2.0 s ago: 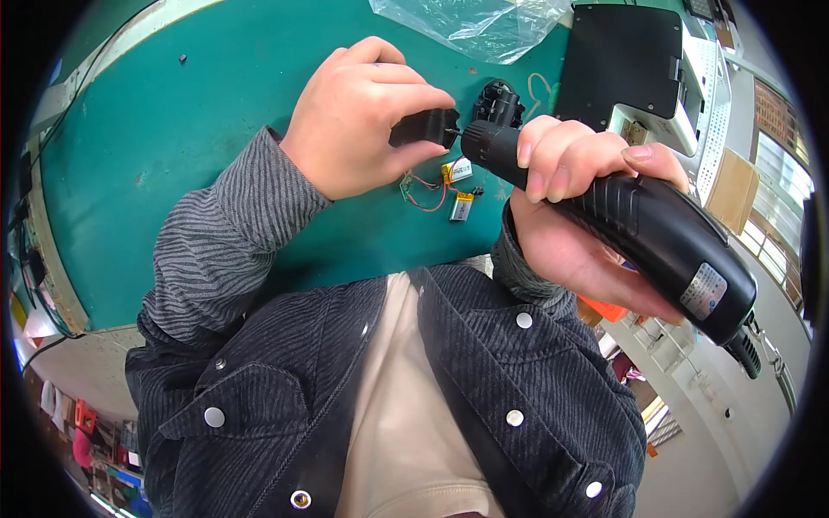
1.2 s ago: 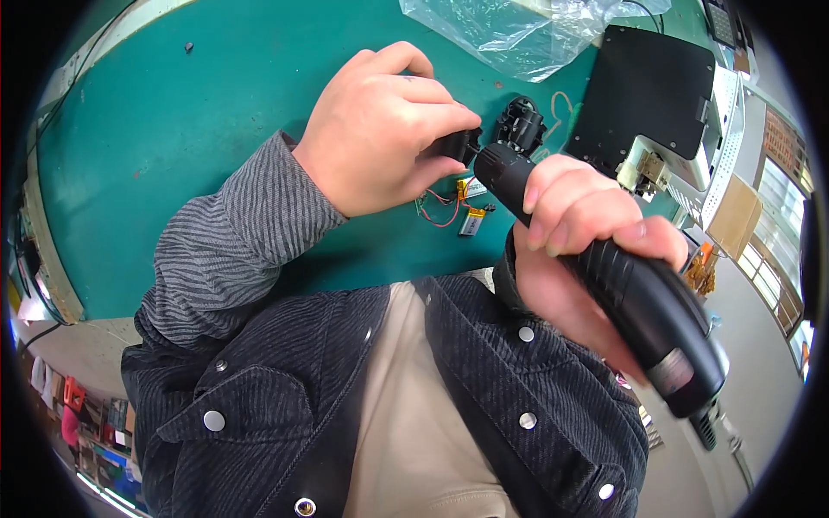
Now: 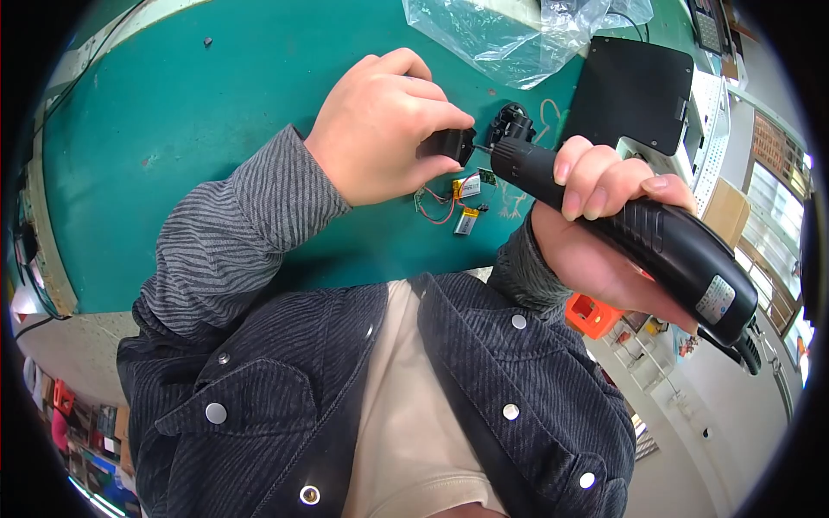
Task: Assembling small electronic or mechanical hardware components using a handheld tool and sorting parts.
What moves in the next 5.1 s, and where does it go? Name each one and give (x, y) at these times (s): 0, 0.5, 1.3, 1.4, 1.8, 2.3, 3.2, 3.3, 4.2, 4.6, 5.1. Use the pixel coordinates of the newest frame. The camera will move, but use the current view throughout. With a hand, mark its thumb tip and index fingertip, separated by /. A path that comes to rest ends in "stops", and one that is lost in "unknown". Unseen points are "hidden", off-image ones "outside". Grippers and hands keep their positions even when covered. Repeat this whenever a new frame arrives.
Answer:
black electric screwdriver: (631, 225) (622, 207) (615, 206) (614, 205) (614, 204) (635, 226) (673, 242) (667, 224) (667, 238) stops
black plastic housing assembly with wired batteries: (451, 144) (450, 144) (450, 145) (450, 144) (449, 144) (449, 143) (400, 107) (385, 103) (393, 110) (471, 100) (471, 101)
left hand: (440, 158)/(466, 121) (440, 157)/(462, 121) (439, 158)/(463, 121) (440, 159)/(465, 120) (440, 156)/(461, 123) (440, 157)/(462, 122) (409, 121)/(420, 79) (397, 116)/(408, 79) (403, 125)/(411, 87) (487, 114)/(475, 67) (491, 113)/(466, 91)
right hand: (681, 346)/(673, 186) (679, 332)/(667, 164) (674, 334)/(675, 143) (674, 335)/(679, 142) (666, 333)/(647, 162) (680, 353)/(734, 190) (683, 229)/(684, 222) (639, 192)/(656, 197) (568, 164)/(619, 161) (568, 161)/(617, 163) (569, 172)/(618, 164)

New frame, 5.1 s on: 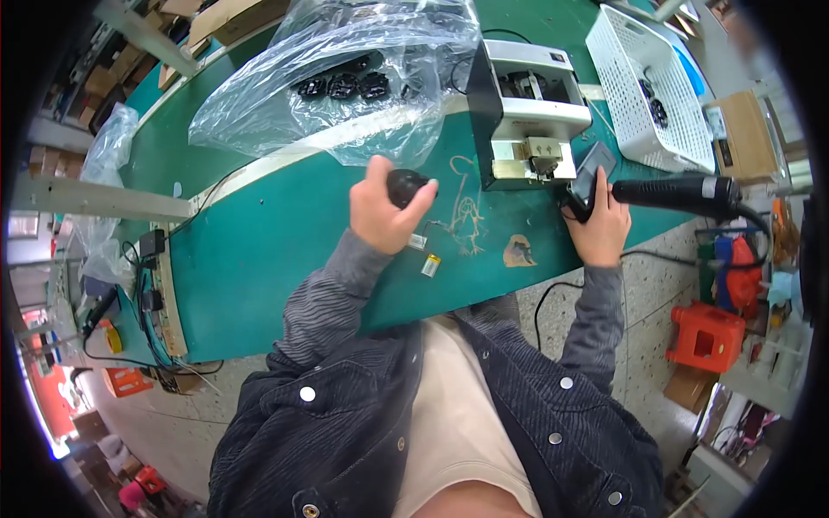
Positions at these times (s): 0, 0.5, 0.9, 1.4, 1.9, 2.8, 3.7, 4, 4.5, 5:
black plastic housing assembly with wired batteries: (407, 188) (198, 469) (269, 471) (301, 471) (296, 476) (319, 469) (317, 462) stops
left hand: (426, 189)/(399, 184) (198, 478)/(177, 467) (265, 462)/(256, 472) (302, 464)/(289, 473) (294, 466)/(287, 481) (311, 459)/(315, 472) (310, 453)/(310, 465) stops
right hand: (570, 207)/(602, 169) (500, 244)/(495, 219) (465, 203)/(468, 189) (457, 177)/(468, 169) (288, 411)/(283, 409) (321, 399)/(312, 390) (306, 386)/(302, 389) (301, 390)/(302, 390) (322, 399)/(320, 400) (319, 392)/(319, 395)

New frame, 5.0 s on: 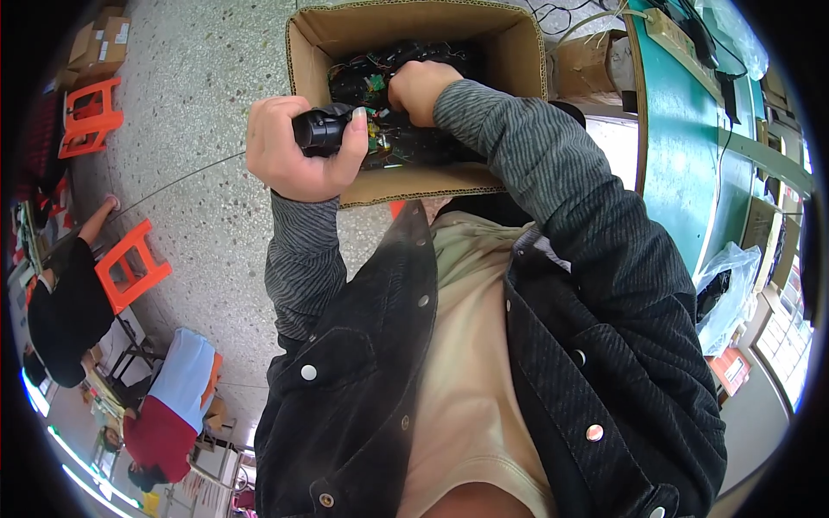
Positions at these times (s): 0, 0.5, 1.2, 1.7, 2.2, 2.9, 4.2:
black plastic housing assembly with wired batteries: (323, 129) (328, 130) (321, 129) (328, 124) (358, 110) (284, 193) (385, 116)
left hand: (358, 111)/(312, 106) (354, 110)/(314, 108) (349, 110)/(311, 104) (360, 106)/(314, 103) (361, 107)/(342, 87) (342, 152)/(287, 173) (405, 181)/(409, 72)
right hand: (416, 106)/(404, 100) (419, 147)/(408, 129) (400, 112)/(394, 109) (420, 118)/(412, 107) (431, 142)/(432, 120) (372, 75)/(388, 75) (374, 156)/(358, 121)

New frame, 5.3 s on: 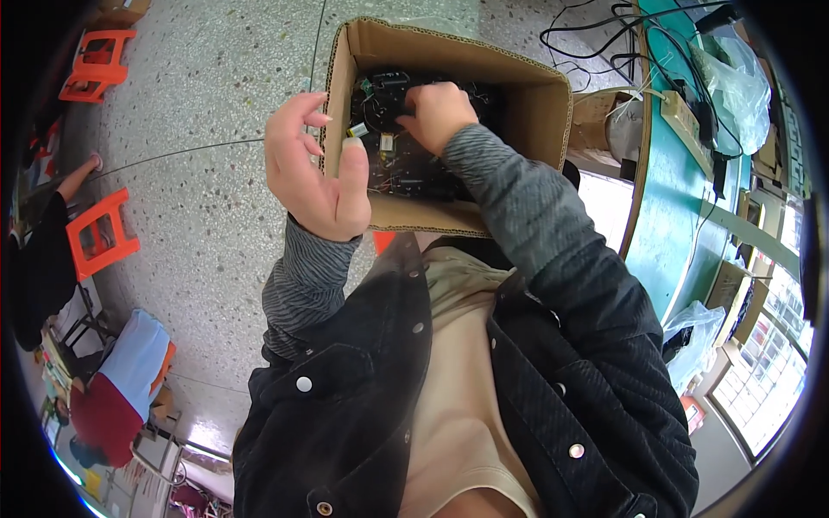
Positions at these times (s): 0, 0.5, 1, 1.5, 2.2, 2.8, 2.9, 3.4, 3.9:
right hand: (404, 125)/(416, 112) (420, 178)/(412, 165) (419, 193)/(415, 173) (397, 189)/(398, 166) (396, 122)/(401, 117) (397, 116)/(391, 111) (397, 129)/(389, 126) (404, 151)/(408, 134) (436, 153)/(434, 140)

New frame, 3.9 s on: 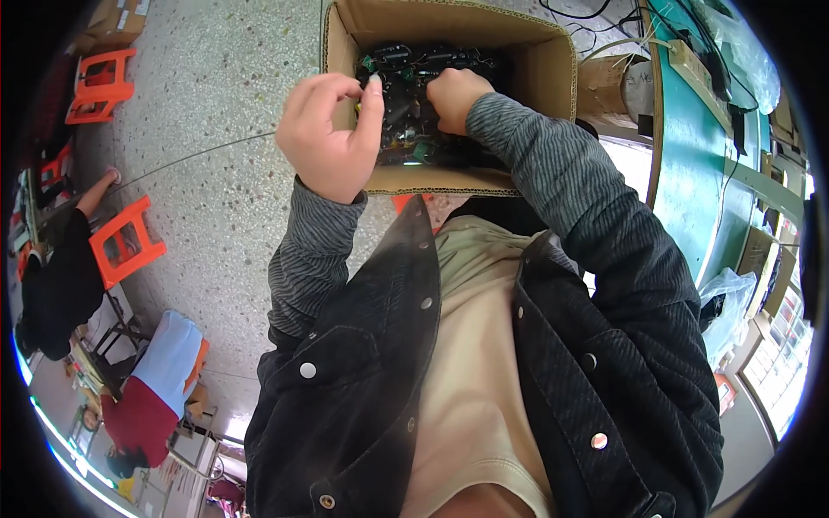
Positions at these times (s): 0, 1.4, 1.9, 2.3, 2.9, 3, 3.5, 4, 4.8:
open cardboard box of parts: (447, 97) (447, 97) (447, 97) (447, 97) (447, 97) (447, 97) (447, 97) (447, 97) (418, 94)
left hand: (372, 84)/(355, 93) (364, 96)/(379, 82) (363, 97)/(379, 77) (380, 88)/(393, 67) (373, 100)/(371, 87) (375, 113)/(375, 97) (382, 122)/(388, 103) (415, 197)/(403, 170) (307, 121)/(295, 149)
right hand: (445, 119)/(442, 107) (658, 227)/(663, 217) (651, 232)/(656, 220) (643, 233)/(649, 219) (643, 237)/(649, 220) (641, 236)/(647, 219) (647, 260)/(650, 252) (688, 311)/(692, 306) (527, 121)/(526, 112)

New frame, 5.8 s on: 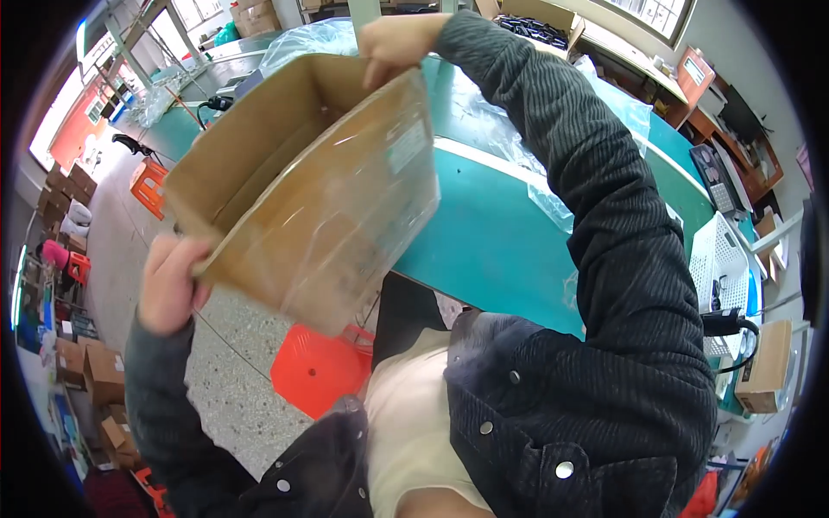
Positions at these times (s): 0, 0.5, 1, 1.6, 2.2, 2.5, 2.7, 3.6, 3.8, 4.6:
open cardboard box of parts: (311, 192) (368, 157) stops
black power adapter with green label: hidden hidden (594, 408) (560, 382) (569, 431) (573, 431) (595, 417) (582, 425) (580, 443) outside
dark rectangular power brick: (651, 314) (651, 314) (651, 314) (651, 314) (662, 310) (654, 320) (629, 347) (600, 390) (596, 409) outside
left hand: (196, 263)/(205, 268) (307, 225)/(296, 255) (484, 348)/(458, 344) (516, 359)/(499, 351) (644, 332)/(663, 310) (637, 332)/(649, 304) (611, 359)/(632, 324) (639, 331)/(638, 330) (666, 231)/(671, 211) (670, 232)/(674, 201)
right hand: (362, 93)/(369, 82) (405, 52)/(422, 48) (687, 365)/(677, 381) (592, 384)/(585, 379) (597, 432)/(603, 404) (598, 442)/(607, 410) (624, 426)/(630, 396) (616, 427)/(617, 399) (608, 447)/(610, 420) outside

